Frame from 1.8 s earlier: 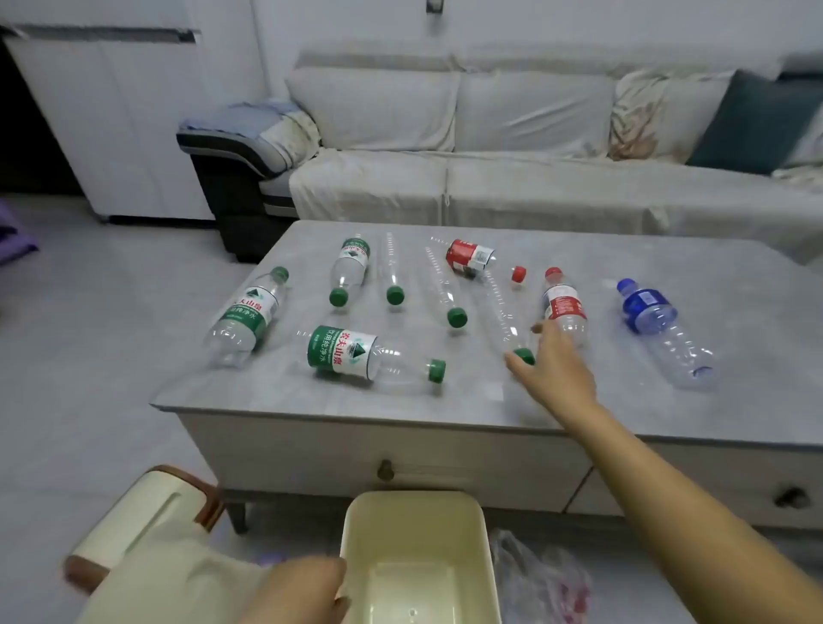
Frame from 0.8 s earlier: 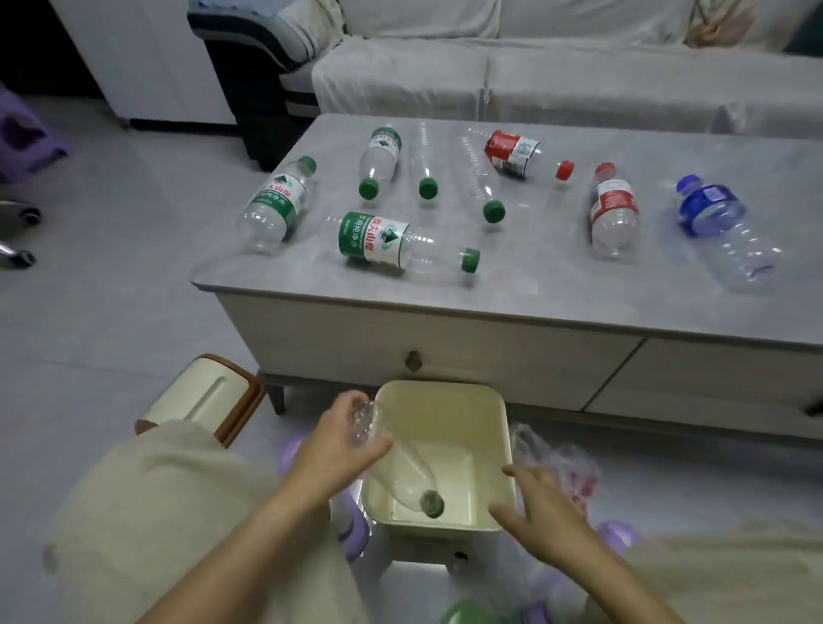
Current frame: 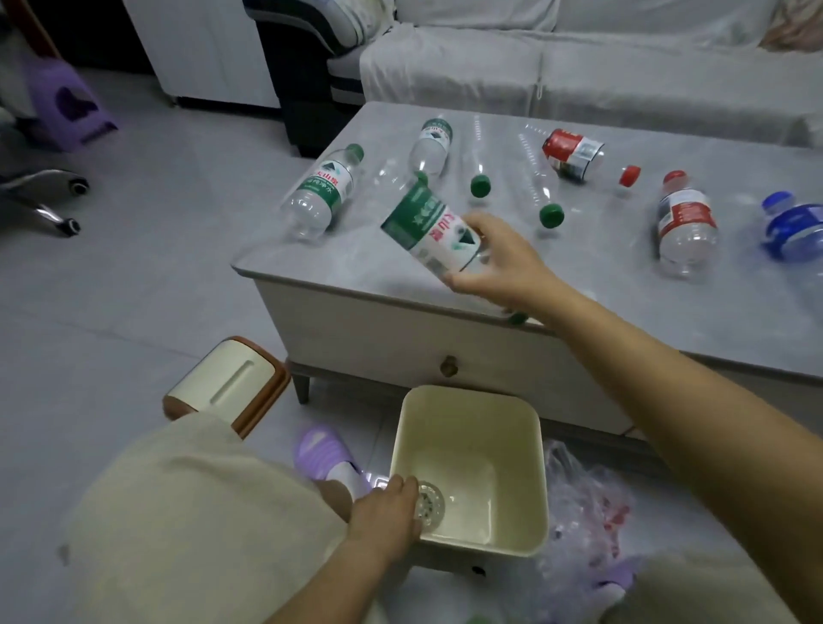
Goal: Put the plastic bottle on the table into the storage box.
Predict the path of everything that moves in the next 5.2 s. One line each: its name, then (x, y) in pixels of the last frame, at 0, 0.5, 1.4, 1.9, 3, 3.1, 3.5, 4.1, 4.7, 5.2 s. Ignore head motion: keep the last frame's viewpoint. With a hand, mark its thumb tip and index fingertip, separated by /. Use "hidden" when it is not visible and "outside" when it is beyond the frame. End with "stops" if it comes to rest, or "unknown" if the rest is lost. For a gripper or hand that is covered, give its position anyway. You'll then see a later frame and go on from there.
green-label bottle with green cap: (444, 241) (429, 457) (427, 452) (421, 458) (425, 460) (425, 458) (423, 456) (436, 450) (425, 455) (418, 458)
green-label bottle with green cap: (323, 192) (323, 192) (320, 186) (513, 444) (476, 506) stops
red-label bottle with red cap: (685, 224) (685, 224) (685, 224) (685, 224) (740, 179) (710, 229) (474, 426) (454, 426) stops
blue-label bottle with blue cap: (800, 242) (800, 242) (800, 242) (800, 242) (800, 242) (800, 242) (800, 242) outside (471, 409) (485, 509)
left hand: (416, 516)/(410, 478) (453, 473)/(399, 405) (304, 195)/(282, 187) (421, 464)/(423, 426) (434, 461)/(421, 436) (436, 462)/(419, 438) (432, 449)/(415, 421) (474, 448)/(492, 442) (518, 397)/(499, 360) (573, 531)/(566, 488)
right hand: (443, 277)/(454, 237) (439, 490)/(436, 437) (471, 496)/(472, 464) (529, 423)/(550, 416) (742, 194)/(800, 154) (764, 245)/(781, 199) (472, 449)/(482, 396) outside (579, 466)/(570, 405) (528, 209)/(573, 188)

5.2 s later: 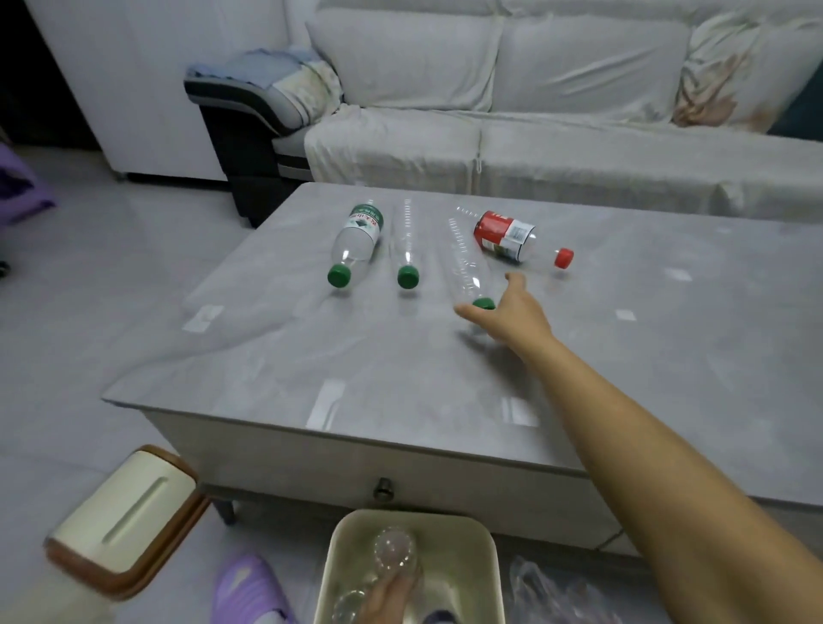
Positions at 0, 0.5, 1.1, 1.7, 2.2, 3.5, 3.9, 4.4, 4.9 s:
clear unlabeled bottle with green cap: (469, 266) (526, 269) outside outside stops
clear unlabeled bottle with green cap: (408, 243) (408, 243) (408, 243) (408, 243) (408, 243) (370, 576) (415, 566) (424, 567) (425, 561)
red-label bottle with red cap: (513, 239) (513, 239) (513, 239) (513, 239) (504, 230) outside outside outside outside
left hand: outside (387, 518)/(367, 425) outside/(411, 582) (439, 479)/(433, 443) (448, 268)/(424, 224) (365, 570)/(373, 523) (421, 563)/(433, 530) (444, 523)/(443, 521) (447, 530)/(438, 528)
right hand: (457, 304)/(505, 276) (538, 256)/(567, 252) outside/(422, 587) (554, 311)/(587, 286) (520, 270)/(539, 251) (475, 572)/(482, 529) (478, 585)/(472, 545) outside outside/(450, 612)

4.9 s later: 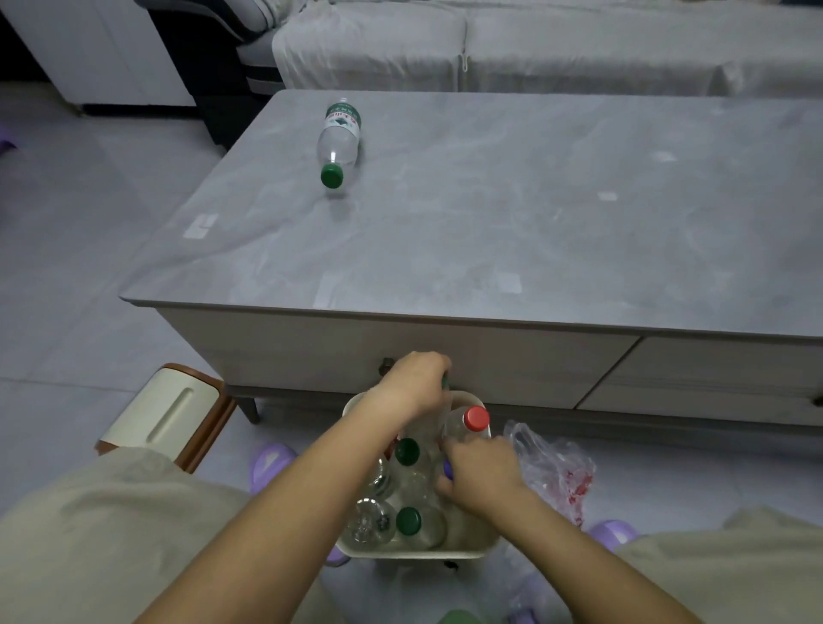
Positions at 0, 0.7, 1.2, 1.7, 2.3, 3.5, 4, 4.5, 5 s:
blue-label bottle with blue cap: (450, 473) (457, 517) (455, 504) stops
green-label bottle with green cap: (338, 142) (338, 142) (338, 142) (338, 142) (338, 142) (305, 187) (406, 394) (488, 496) (460, 542)
left hand: (446, 389)/(438, 388) (431, 382)/(413, 384) (439, 430)/(418, 390) (418, 440)/(410, 400) (344, 415)/(342, 406) (305, 212)/(257, 197) (419, 405)/(390, 324) (423, 520)/(422, 481) (414, 535)/(410, 513)
right hand: (442, 465)/(451, 453) (468, 536)/(473, 513) (450, 472)/(466, 404) (475, 497)/(456, 446) (498, 406)/(488, 389) (331, 261)/(344, 192) (439, 486)/(463, 356) (467, 502)/(479, 414) (448, 549)/(462, 503)

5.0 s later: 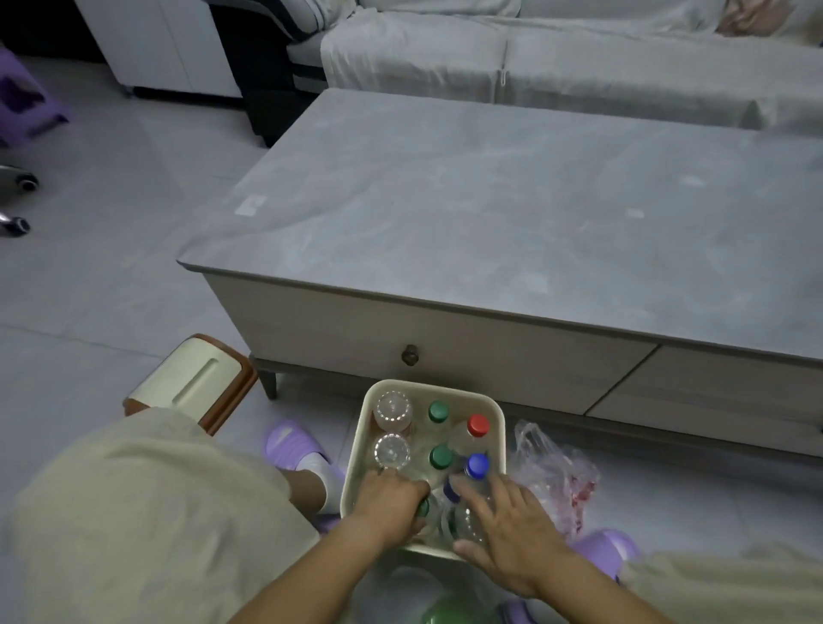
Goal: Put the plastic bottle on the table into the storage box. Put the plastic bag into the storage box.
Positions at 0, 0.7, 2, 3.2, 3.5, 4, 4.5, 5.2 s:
green-label bottle with green cap: (465, 521) hidden (110, 451) stops
clear plastic bag with red print: (553, 479) (553, 479) (551, 478) (464, 419) (442, 461) (443, 443) (428, 464) (328, 478)
cream plastic storage box: (424, 468) (424, 468) (424, 468) (424, 468) (424, 468) (424, 468) (424, 468) (336, 478)
left hand: (421, 512)/(418, 492) (422, 469)/(387, 431) (425, 469)/(397, 422) (383, 385)/(391, 358) (415, 495)/(416, 484) (434, 484)/(433, 477) (413, 463)/(411, 457) (324, 508)/(321, 500)
right hand: (455, 524)/(469, 487) (433, 474)/(460, 457) (508, 526)/(526, 457) (542, 406)/(534, 386) (419, 516)/(437, 502) (448, 475)/(443, 476) (439, 490)/(443, 479) (339, 508)/(332, 482)

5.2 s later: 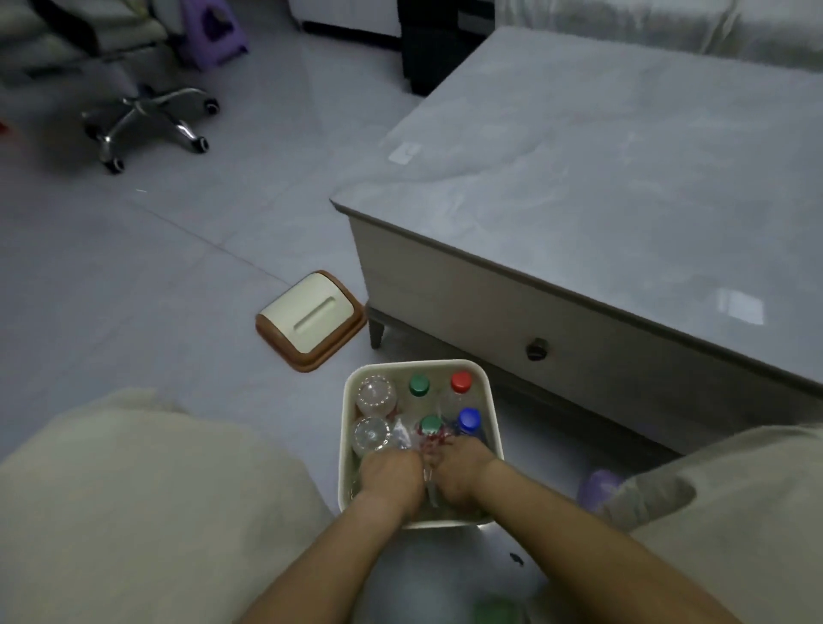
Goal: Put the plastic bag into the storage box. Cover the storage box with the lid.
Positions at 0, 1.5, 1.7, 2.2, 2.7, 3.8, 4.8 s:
clear plastic bag with red print: (424, 450) (231, 398) (230, 385) (230, 385) (230, 385) hidden hidden
cream plastic storage box: (420, 444) (254, 409) (240, 394) (242, 394) (245, 376) (276, 404) (263, 401)
cream lid with brown rim: (311, 319) (311, 319) (307, 316) (311, 294) (184, 211) (256, 368) (258, 376)
left hand: (413, 475)/(410, 466) (238, 394)/(243, 403) (210, 340)/(220, 339) (211, 347)/(221, 361) (79, 309)/(114, 336) (176, 414)/(183, 401) (183, 357)/(179, 367)
right hand: (427, 482)/(423, 452) (325, 299)/(319, 292) (321, 312)/(300, 291) (308, 293)/(287, 274) (206, 243)/(150, 190) (234, 368)/(179, 333) (246, 309)/(271, 308)

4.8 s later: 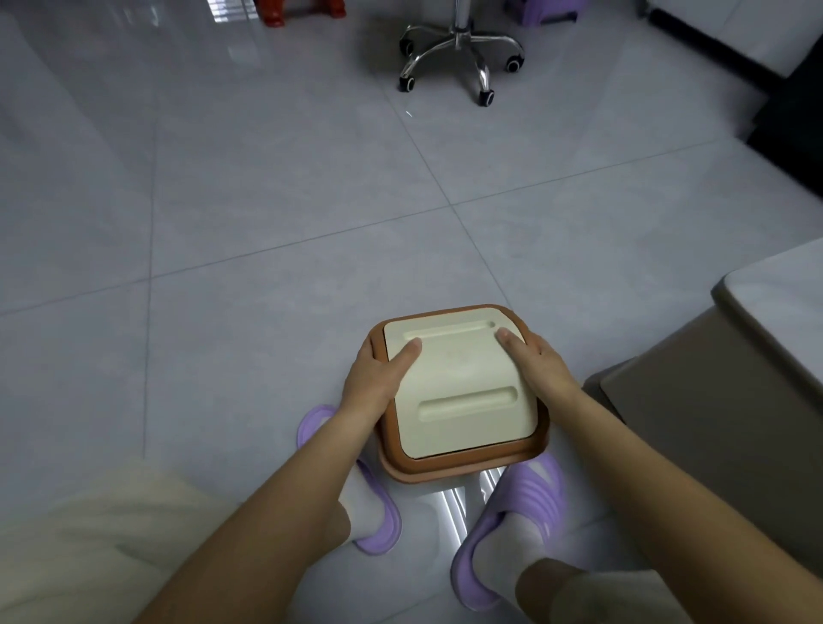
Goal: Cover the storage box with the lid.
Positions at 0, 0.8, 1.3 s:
cream plastic storage box: (460, 431) (457, 424) (525, 348)
cream lid with brown rim: (459, 390) (456, 390) (528, 305)
left hand: (420, 338)/(401, 334) (416, 338)/(402, 365) (514, 277)/(479, 295)
right hand: (501, 326)/(509, 328) (502, 330)/(526, 336) (558, 268)/(566, 247)

